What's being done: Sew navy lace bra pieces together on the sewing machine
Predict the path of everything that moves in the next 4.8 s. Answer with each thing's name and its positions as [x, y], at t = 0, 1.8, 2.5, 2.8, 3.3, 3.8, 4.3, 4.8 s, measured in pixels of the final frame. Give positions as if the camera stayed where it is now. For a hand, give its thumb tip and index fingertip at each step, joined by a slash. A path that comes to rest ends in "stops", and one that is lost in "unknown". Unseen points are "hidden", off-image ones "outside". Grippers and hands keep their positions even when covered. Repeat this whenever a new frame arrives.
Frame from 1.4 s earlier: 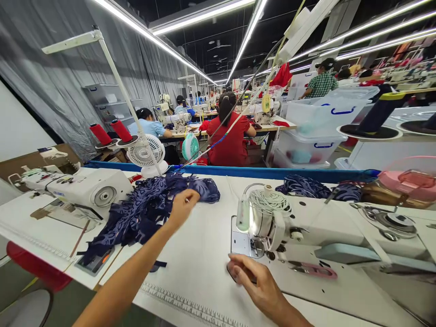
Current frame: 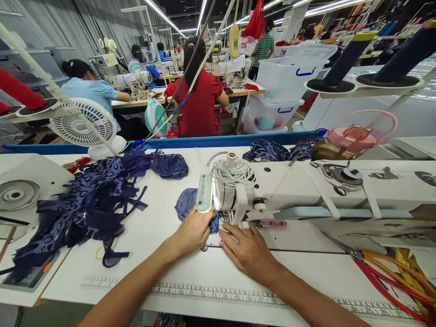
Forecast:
left hand: [206, 222]/[216, 219] [204, 217]/[211, 217] [183, 199]/[187, 204] [221, 238]/[220, 245] [222, 235]/[215, 245] [213, 219]/[214, 226] [211, 221]/[211, 228] [211, 221]/[210, 228]
right hand: [226, 238]/[220, 231] [251, 212]/[254, 216] [229, 238]/[232, 240] [224, 241]/[227, 242] [226, 239]/[222, 241] [230, 232]/[220, 225] stops

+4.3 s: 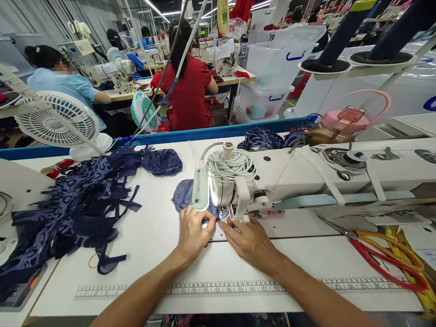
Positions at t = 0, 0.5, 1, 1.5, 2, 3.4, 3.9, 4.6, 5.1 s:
navy lace bra cup: [187, 196] [187, 196] [186, 199] [186, 197] [186, 192] [186, 192] [185, 192] [180, 204] [181, 254]
left hand: [210, 216]/[210, 224] [209, 217]/[209, 224] [206, 224]/[216, 221] [204, 225]/[215, 221] [202, 218]/[216, 213] [198, 221]/[215, 215] [197, 221]/[214, 213] [198, 217]/[201, 218] [190, 252]/[192, 259]
right hand: [230, 227]/[221, 223] [231, 224]/[219, 220] [233, 223]/[220, 218] [239, 223]/[226, 221] [243, 218]/[241, 227] [247, 215]/[238, 213] [246, 219]/[238, 219] [241, 218]/[238, 221] [201, 258]/[190, 256]

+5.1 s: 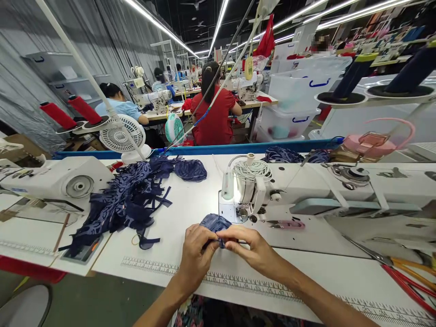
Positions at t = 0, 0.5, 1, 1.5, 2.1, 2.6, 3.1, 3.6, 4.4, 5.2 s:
navy lace bra cup: [215, 226] [218, 235] [227, 238] [224, 232] [217, 230] [205, 189] [192, 182] [218, 253] [239, 271] [218, 279]
navy lace bra cup: [190, 170] [190, 170] [190, 170] [190, 170] [190, 170] [193, 168] [194, 168] [182, 280] [207, 294] [206, 299]
pink thread snips: [286, 224] [286, 224] [282, 223] [257, 249] [268, 231] [265, 230] [268, 229] [287, 228] stops
left hand: [216, 238]/[218, 243] [226, 240]/[226, 243] [226, 237]/[226, 244] [230, 239]/[235, 241] [210, 214]/[211, 218] [198, 171]/[196, 172] [188, 161]/[187, 165] [206, 240]/[206, 239] [234, 249]/[233, 251] [210, 248]/[211, 251]
right hand: [226, 242]/[217, 240] [232, 236]/[232, 242] [292, 228]/[284, 220] [253, 252]/[259, 262] [270, 237]/[272, 241] [270, 237]/[271, 234] [272, 236]/[271, 232] [260, 238]/[257, 222] [239, 244]/[236, 248] [220, 253]/[215, 253]

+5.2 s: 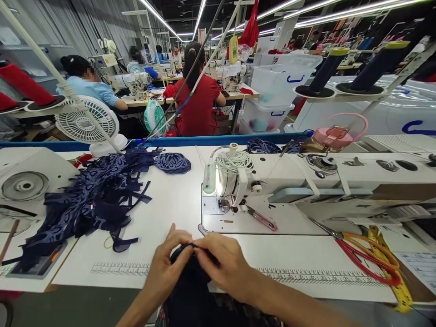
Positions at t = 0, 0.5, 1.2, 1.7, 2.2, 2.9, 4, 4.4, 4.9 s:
navy lace bra cup: [198, 277] [207, 244] [210, 235] [211, 231] [211, 229] [210, 228] [212, 225] [210, 227] [212, 263]
navy lace bra cup: [185, 298] [191, 256] [195, 249] [196, 246] [195, 243] [194, 242] [196, 240] [193, 243] [205, 289]
left hand: [190, 245]/[192, 247] [214, 214]/[217, 215] [215, 209]/[216, 209] [215, 210]/[213, 209] [218, 208]/[212, 208] [216, 205]/[212, 200] [215, 206]/[211, 201] [214, 202]/[212, 203] [210, 219]/[209, 226]
right hand: [201, 250]/[195, 250] [221, 216]/[223, 224] [226, 224]/[223, 218] [231, 222]/[222, 217] [232, 219]/[220, 216] [247, 208]/[242, 217] [234, 218]/[222, 210] [235, 216]/[224, 211] [213, 239]/[215, 238]

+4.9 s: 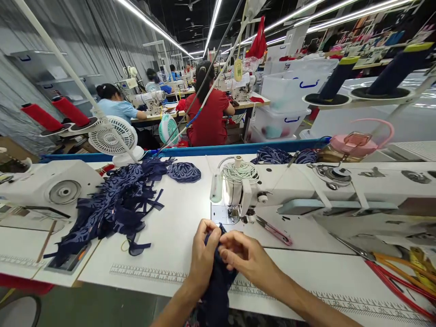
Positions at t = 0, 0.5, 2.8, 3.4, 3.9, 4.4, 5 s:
navy lace bra cup: [218, 272] [265, 287] [193, 190] stops
navy lace bra cup: [212, 300] [214, 301] [173, 209] [172, 205] stops
long navy lace bra band: hidden hidden hidden [108, 212] [120, 219] [240, 248] [246, 267]
left hand: [217, 228]/[217, 236] [230, 259]/[231, 245] [163, 189]/[163, 183] [113, 197]/[107, 199] [110, 201]/[118, 195] [173, 235]/[196, 223] [222, 284]/[238, 263]
right hand: [221, 250]/[223, 249] [246, 248]/[245, 258] unknown

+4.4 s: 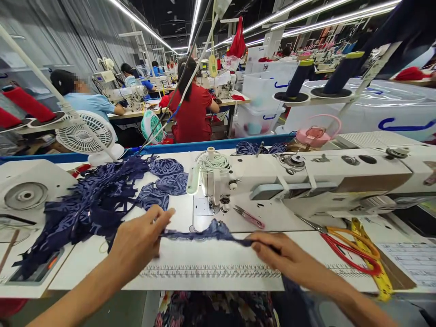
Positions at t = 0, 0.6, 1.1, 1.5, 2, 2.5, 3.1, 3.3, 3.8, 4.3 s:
long navy lace bra band: [215, 233] [223, 250] [225, 245] [221, 245] [217, 234] [218, 234] [218, 232] [217, 232] [218, 234] [220, 237]
left hand: [151, 227]/[174, 214] [201, 268]/[216, 247] [242, 294]/[233, 254] [237, 292]/[228, 254] [233, 274]/[225, 241] [229, 269]/[223, 243] [227, 267]/[222, 241] [226, 265]/[222, 241] [218, 252]/[218, 238] [209, 239]/[211, 248]
right hand: [251, 247]/[243, 252] [260, 251]/[247, 248] [262, 244]/[242, 235] [239, 235]/[220, 225] [232, 246]/[220, 237] [229, 247]/[220, 240] [229, 245]/[219, 238] [230, 246]/[219, 237] [230, 245]/[219, 238] [228, 240]/[224, 222]

